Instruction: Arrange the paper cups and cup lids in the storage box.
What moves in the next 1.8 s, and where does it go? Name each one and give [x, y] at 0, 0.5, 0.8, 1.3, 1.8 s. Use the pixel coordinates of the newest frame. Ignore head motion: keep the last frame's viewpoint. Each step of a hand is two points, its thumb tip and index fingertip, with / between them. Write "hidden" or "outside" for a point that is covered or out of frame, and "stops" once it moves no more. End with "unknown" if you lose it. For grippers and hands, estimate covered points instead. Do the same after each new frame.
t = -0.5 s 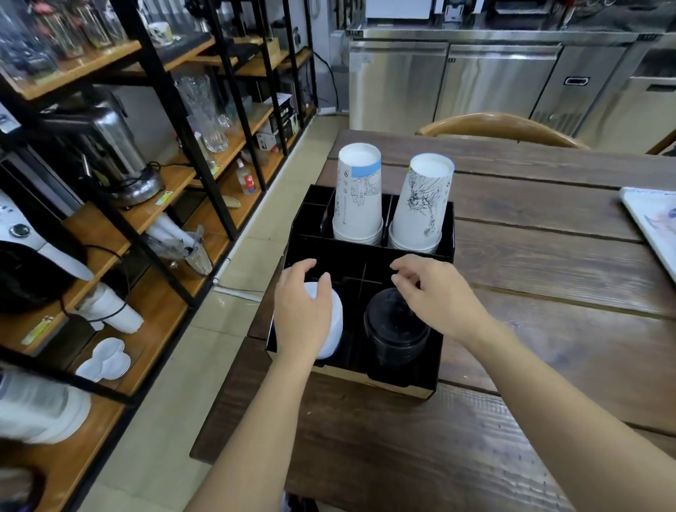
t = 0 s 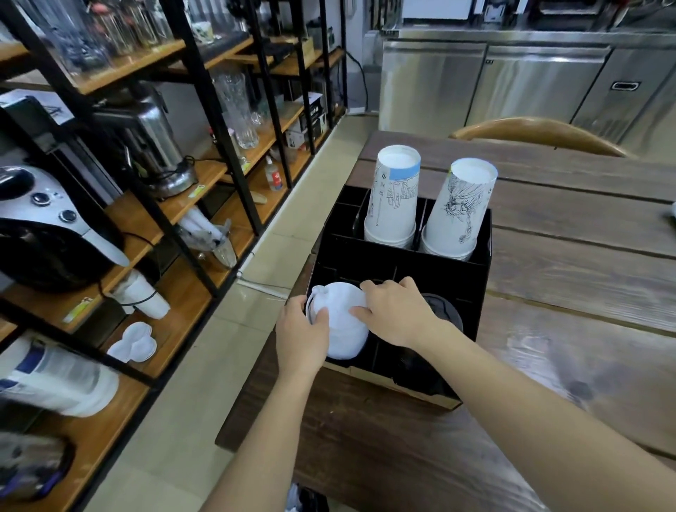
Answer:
left hand: [321, 305]/[308, 294] [325, 300]/[322, 298] [339, 307]/[324, 292] [333, 307]/[328, 283] [325, 305]/[321, 296]
right hand: [352, 301]/[369, 293] [358, 298]/[372, 298] [346, 329]/[352, 282] [353, 336]/[346, 278] [350, 336]/[340, 278]

